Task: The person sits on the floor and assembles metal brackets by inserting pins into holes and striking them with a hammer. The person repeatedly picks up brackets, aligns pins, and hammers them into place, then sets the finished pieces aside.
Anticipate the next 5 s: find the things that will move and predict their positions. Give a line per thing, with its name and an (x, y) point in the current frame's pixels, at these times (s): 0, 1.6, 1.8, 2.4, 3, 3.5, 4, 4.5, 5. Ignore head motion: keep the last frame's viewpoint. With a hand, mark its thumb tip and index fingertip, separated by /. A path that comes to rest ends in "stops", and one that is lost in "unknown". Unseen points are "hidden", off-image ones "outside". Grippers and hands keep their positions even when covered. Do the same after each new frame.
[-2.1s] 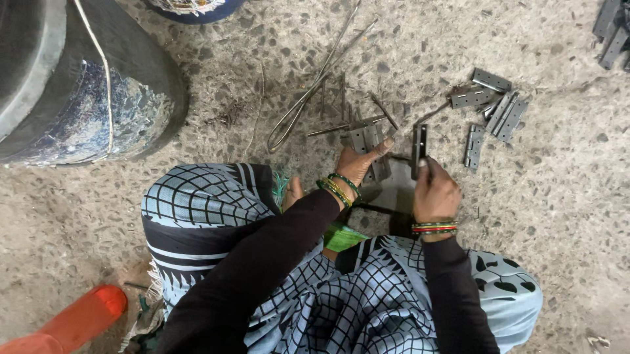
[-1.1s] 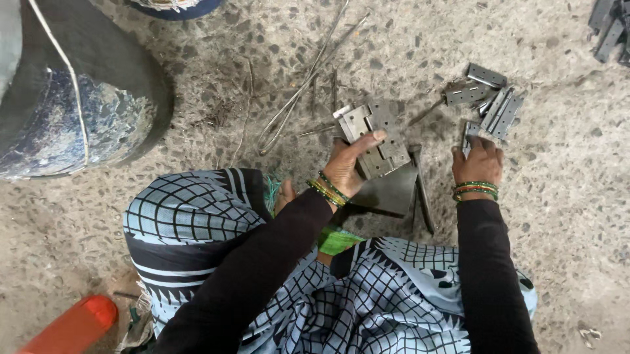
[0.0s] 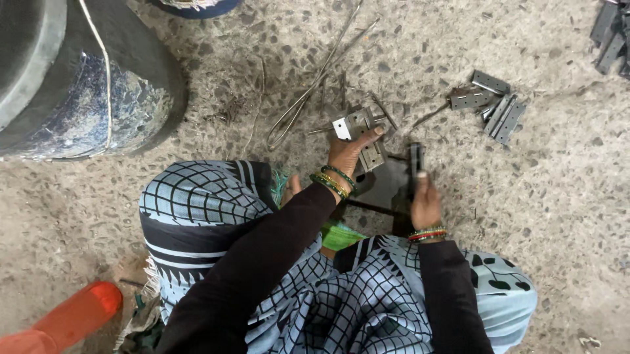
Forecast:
long steel bolt used as hammer: hidden (403, 192) (414, 181) (458, 186) (445, 164) stops
stack of metal hinges: (360, 140) (404, 183) (402, 178) (400, 172) hidden hidden hidden hidden hidden
metal hinge: (509, 122) (509, 122) (509, 122) (509, 122) (509, 122) (493, 122) (384, 148) (366, 146) (352, 153)
metal hinge: (498, 115) (498, 115) (498, 115) (498, 115) (498, 115) (498, 115) (498, 115) (489, 130) (397, 171)
left hand: (378, 133)/(371, 136) (406, 200)/(409, 172) (405, 200)/(410, 170) (407, 188)/(404, 162) (163, 57)/outside (373, 147)/(378, 109) (373, 139)/(353, 137) (366, 131)/(370, 145) (362, 136)/(354, 142)
right hand: (427, 177)/(422, 177) (428, 208)/(432, 206) (423, 202)/(417, 219) (451, 197)/(451, 207) (453, 167)/(468, 166) (474, 141)/(498, 139) (400, 160)/(401, 149) (477, 145)/(494, 146) (406, 182)/(406, 179)

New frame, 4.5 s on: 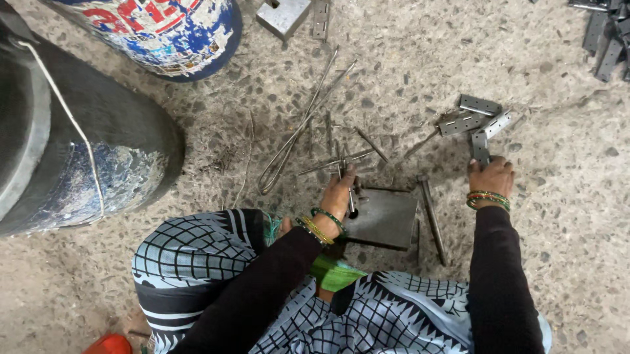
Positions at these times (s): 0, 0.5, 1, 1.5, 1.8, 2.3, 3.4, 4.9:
metal hinge: (346, 187) (337, 193) (347, 200) (345, 193) hidden hidden hidden hidden
metal hinge: (479, 148) (386, 204) (372, 203) (371, 187) (343, 181) hidden hidden hidden
metal hinge: (497, 124) (497, 124) (497, 124) (497, 124) (497, 124) (478, 126) (368, 196) hidden
metal hinge: (459, 124) (459, 124) (459, 124) (459, 124) (459, 124) (459, 124) (459, 124) (440, 170)
stack of metal hinges: hidden hidden hidden hidden (343, 180) (349, 175) (359, 188) (351, 177)
left hand: (351, 168)/(357, 180) (349, 172)/(345, 176) (376, 196)/(357, 194) (357, 173)/(342, 188) (354, 173)/(354, 177) (364, 174)/(363, 176) (381, 197)/(357, 186) (362, 172)/(359, 173)
right hand: (472, 162)/(491, 160) (400, 212)/(402, 207) (386, 215)/(388, 211) (387, 200)/(389, 196) (433, 125)/(448, 127) (489, 132)/(487, 134) (391, 212)/(394, 203) (452, 163)/(448, 157)

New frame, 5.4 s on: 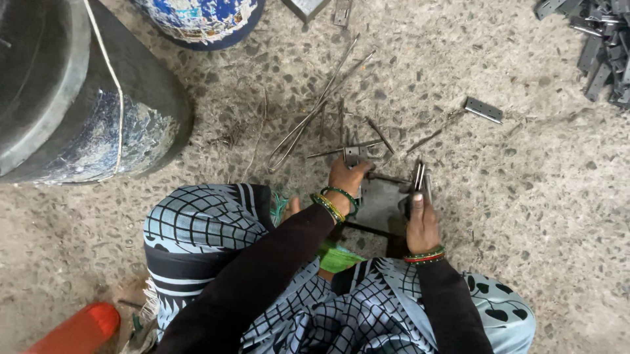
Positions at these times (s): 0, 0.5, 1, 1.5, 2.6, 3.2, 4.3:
metal hinge: (418, 182) (387, 181) (395, 172) (365, 158) hidden hidden hidden
metal hinge: (483, 109) (483, 109) (483, 109) (484, 99) (394, 190) (384, 182) (396, 195)
stack of metal hinges: (352, 165) (365, 170) (362, 170) (361, 158) (355, 159) (364, 170) (363, 165)
left hand: (369, 165)/(360, 161) (387, 182)/(369, 167) (380, 160)/(356, 166) (374, 156)/(361, 151) (387, 171)/(356, 160) (392, 178)/(357, 163) (384, 176)/(372, 173)
right hand: (412, 200)/(413, 194) (394, 198)/(398, 191) (407, 178)/(405, 176) (469, 110)/(482, 92) (398, 201)/(406, 188) (396, 202)/(399, 188) (387, 206)/(387, 192)

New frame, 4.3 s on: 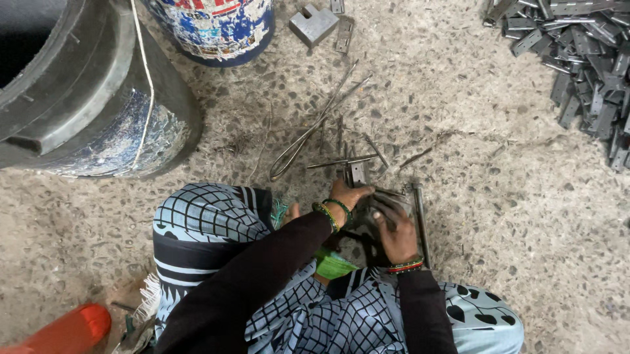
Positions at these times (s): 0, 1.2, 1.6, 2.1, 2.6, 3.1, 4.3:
long steel bolt used as hammer: (421, 224) (402, 208) (592, 318) (577, 255) (448, 194) (402, 204) (419, 201)
stack of metal hinges: (355, 178) (387, 206) (389, 207) (391, 209) (392, 211) (389, 204) (391, 204)
left hand: (375, 188)/(364, 186) (391, 221)/(396, 204) stops
right hand: (379, 213)/(379, 200) (415, 233)/(411, 242) (543, 299)/(507, 275) (524, 277)/(500, 270) (454, 248)/(436, 259) (407, 247)/(407, 250) (424, 241)/(418, 253)

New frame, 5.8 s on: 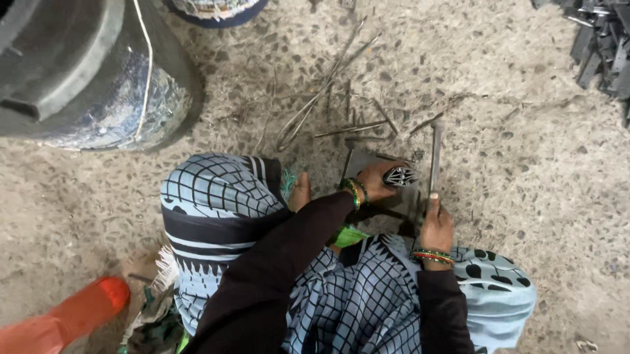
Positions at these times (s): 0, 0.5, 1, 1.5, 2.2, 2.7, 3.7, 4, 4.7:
long steel bolt used as hammer: (435, 165) (431, 165) (448, 185) (427, 178) (415, 168) stops
long bent wire loop: (321, 92) (321, 92) (321, 92) (338, 81) (366, 187) (407, 181) (494, 182) (576, 143) (579, 128)
stack of metal hinges: (399, 176) (371, 104) outside hidden hidden hidden hidden hidden hidden
left hand: (399, 189)/(406, 169) (386, 105)/(388, 101) unknown
right hand: (434, 201)/(428, 212) (427, 195)/(433, 193) (425, 220)/(436, 216) (406, 211)/(414, 210) (395, 200)/(374, 203) (423, 200)/(416, 201) (491, 205)/(491, 198) (577, 147)/(577, 143) (575, 131)/(569, 133)

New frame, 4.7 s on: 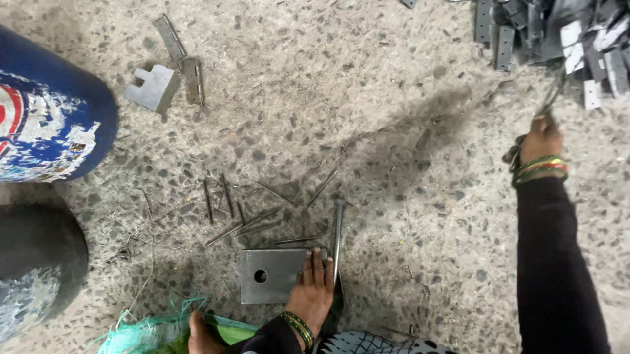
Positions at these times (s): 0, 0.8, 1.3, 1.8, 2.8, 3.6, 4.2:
long bent wire loop: (548, 101) (553, 72) (558, 172) (564, 153) (574, 122) (499, 54) (470, 131)
right hand: (536, 116)/(533, 116) (529, 85)/(542, 94) (548, 198)/(555, 182) unknown

